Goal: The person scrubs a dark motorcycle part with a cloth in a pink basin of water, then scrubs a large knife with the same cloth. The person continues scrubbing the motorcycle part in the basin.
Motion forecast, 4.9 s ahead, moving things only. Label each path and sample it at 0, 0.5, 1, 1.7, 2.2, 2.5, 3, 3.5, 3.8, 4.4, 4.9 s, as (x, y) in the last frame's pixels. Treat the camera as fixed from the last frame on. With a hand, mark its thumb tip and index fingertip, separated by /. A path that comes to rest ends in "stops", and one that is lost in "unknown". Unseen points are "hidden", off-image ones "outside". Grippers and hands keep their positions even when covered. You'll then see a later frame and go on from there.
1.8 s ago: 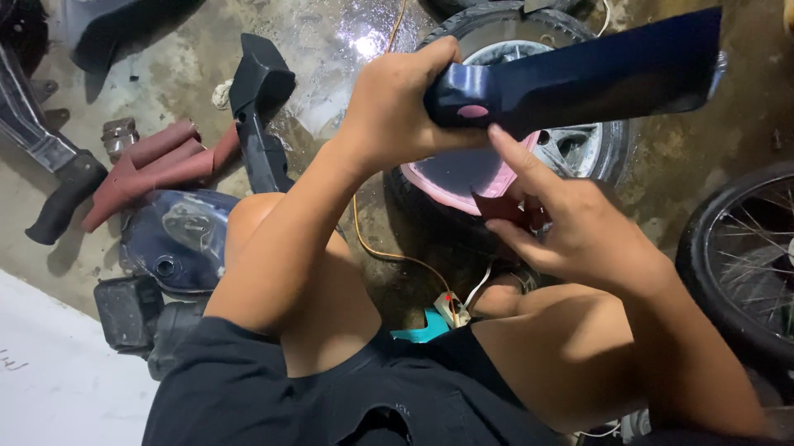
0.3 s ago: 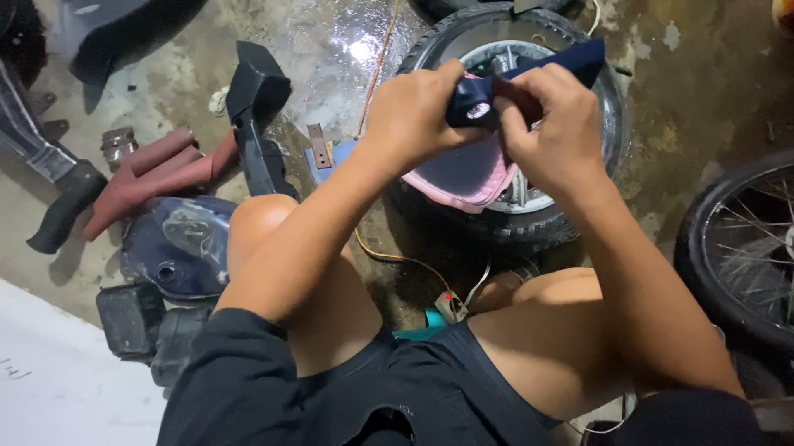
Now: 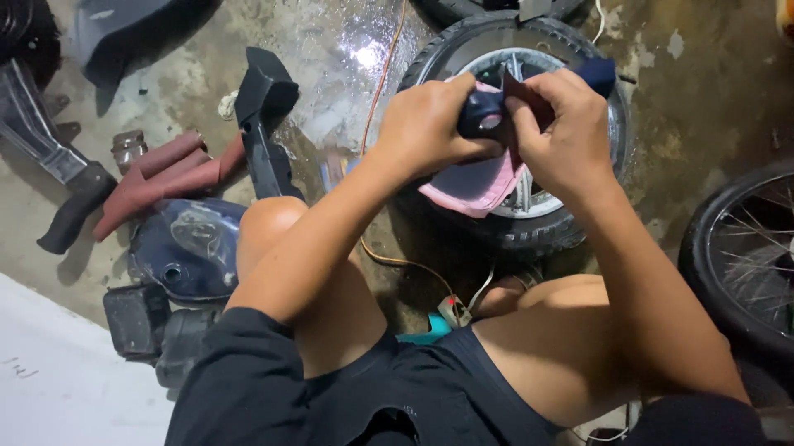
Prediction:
dark blue metal motorcycle part: (490, 111) (490, 113) (492, 115) (489, 117) (493, 121) (487, 113) (527, 104) (546, 116) (540, 108) (544, 96) (546, 96)
reddish-brown sandpaper sheet: (522, 99) (521, 106) (520, 100) (525, 113) (526, 110) (521, 109) (613, 114) (523, 198) (512, 209) (521, 227) (523, 223)
left hand: (499, 149)/(462, 104) (503, 152)/(486, 100) (504, 154)/(481, 100) (500, 154)/(484, 98) (502, 155)/(477, 102) (498, 150)/(480, 97) (508, 152)/(461, 102) (510, 162)/(483, 94) (509, 152)/(486, 89) (504, 149)/(476, 93) (503, 150)/(485, 90)
right hand: (516, 101)/(516, 107) (518, 102)/(519, 102) (520, 100)/(519, 100) (515, 103)/(513, 102) (518, 97)/(519, 98) (514, 101)/(513, 98) (611, 112)/(614, 120) (508, 213)/(529, 86) (497, 225)/(509, 101) (508, 249)/(503, 138) (514, 244)/(507, 142)

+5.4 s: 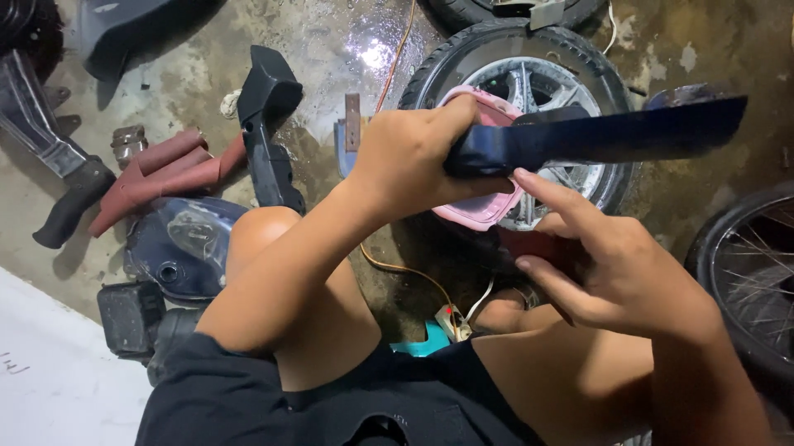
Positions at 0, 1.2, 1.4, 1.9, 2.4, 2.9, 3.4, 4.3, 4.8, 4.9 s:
dark blue metal motorcycle part: (540, 142) (472, 151) (467, 148) stops
reddish-brown sandpaper sheet: (540, 248) (513, 148) (501, 147) (477, 157) (479, 149) (475, 153) (476, 151) (471, 143) (474, 149) (476, 151)
left hand: (507, 181)/(460, 134) (441, 179)/(440, 139) (445, 179)/(443, 139) stops
right hand: (529, 267)/(520, 173) (502, 158)/(506, 135) (484, 152)/(489, 133) (452, 174)/(464, 136) (493, 129)/(466, 176) (487, 152)/(468, 138) (471, 160)/(475, 135) (467, 143)/(455, 128) (473, 155)/(463, 137) (477, 154)/(467, 138)

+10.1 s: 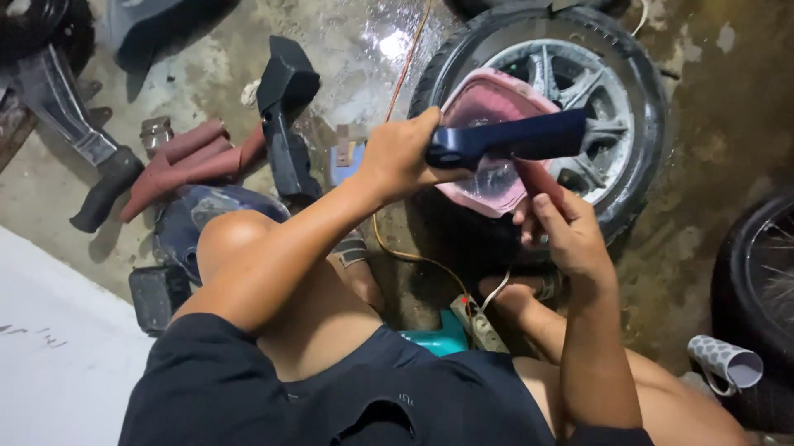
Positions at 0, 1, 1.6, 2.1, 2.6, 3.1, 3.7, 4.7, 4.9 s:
dark blue metal motorcycle part: (484, 140) (473, 152) (470, 141) (474, 140) (466, 138) (465, 133) stops
reddish-brown sandpaper sheet: (538, 181) (425, 193) (442, 214) (475, 194) (480, 140) (477, 116) stops
left hand: (465, 174)/(435, 130) (448, 176)/(430, 140) (459, 171)/(423, 133) (459, 173)/(430, 126) (463, 170)/(445, 126) (469, 166)/(448, 122) stops
right hand: (538, 193)/(527, 163) (423, 212)/(410, 172) (442, 239)/(430, 203) (467, 219)/(467, 180) (475, 152)/(475, 129) (481, 114)/(467, 105) (479, 112)/(464, 106) (486, 126)/(473, 107) (481, 116)/(467, 146)

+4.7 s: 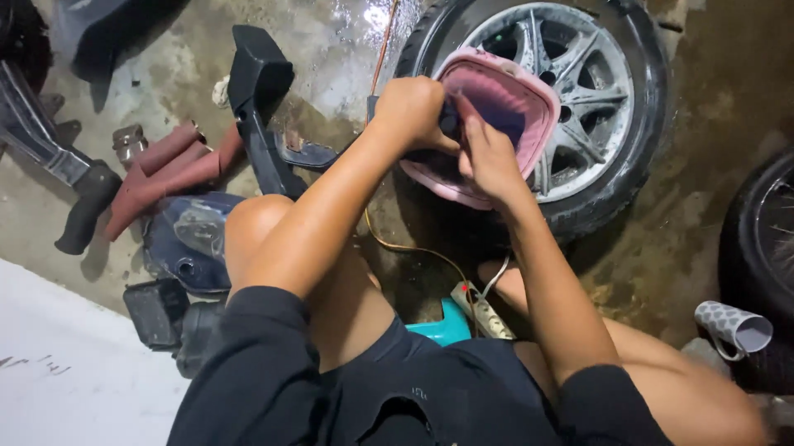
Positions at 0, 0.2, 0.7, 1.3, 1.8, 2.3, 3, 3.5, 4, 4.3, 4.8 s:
dark blue metal motorcycle part: (452, 119) (450, 119) (453, 123) (471, 121) (459, 129) (442, 141) (453, 107) (467, 112) (466, 120) (452, 128) (428, 133)
reddish-brown sandpaper sheet: (463, 109) (459, 105) (467, 112) (465, 149) (497, 162) (484, 177) (479, 139) (485, 146) (504, 110) (517, 76) (508, 105)
left hand: (462, 149)/(426, 112) (461, 154)/(426, 109) (460, 153)/(425, 121) (456, 152)/(432, 109) (445, 168)/(410, 118) (431, 175)/(391, 132) (453, 143)/(421, 97) (449, 145)/(436, 106) (452, 150)/(441, 106) (440, 154)/(437, 112) (427, 161)/(406, 134)
right hand: (472, 115)/(458, 92) (466, 102)/(455, 135) (476, 114)/(456, 101) (474, 158)/(458, 144) (504, 175)/(490, 139) (477, 199)/(475, 153) (477, 162)/(458, 136) (501, 165)/(490, 158) (521, 126)/(506, 117) (460, 109)/(518, 91) (465, 125)/(506, 119)

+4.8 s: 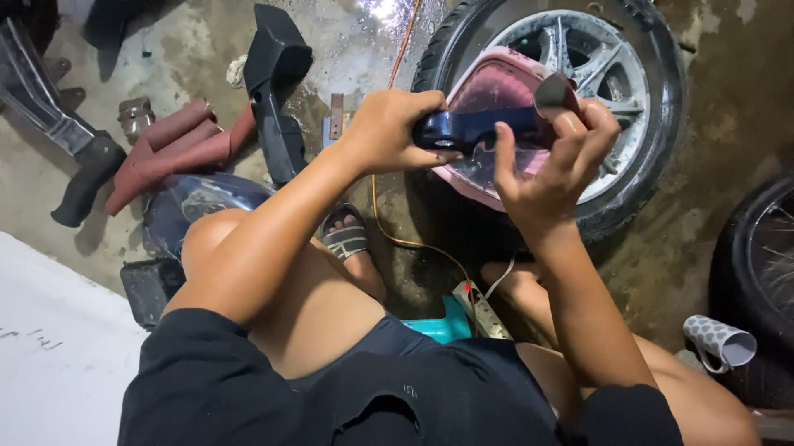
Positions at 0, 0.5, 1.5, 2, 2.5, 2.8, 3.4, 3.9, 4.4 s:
dark blue metal motorcycle part: (462, 128) (470, 125) (497, 115) (500, 127) (499, 104) (500, 124) (497, 131) (489, 123) (487, 128)
reddish-brown sandpaper sheet: (553, 105) (567, 106) (543, 113) (559, 117) (589, 145) (572, 132) (535, 98) (513, 112) (512, 120)
left hand: (458, 156)/(440, 126) (467, 157)/(442, 130) (483, 146)/(464, 107) (479, 158)/(466, 93) (473, 141)/(444, 86) (476, 155)/(453, 106) (478, 163)/(466, 113) stops
right hand: (507, 122)/(550, 119) (550, 129)/(562, 116) (533, 131)/(533, 115) (562, 118)/(554, 102) (563, 181)/(571, 127) (540, 136)/(560, 148) (526, 133)/(521, 99) (498, 185)/(498, 109) (480, 192)/(498, 117)

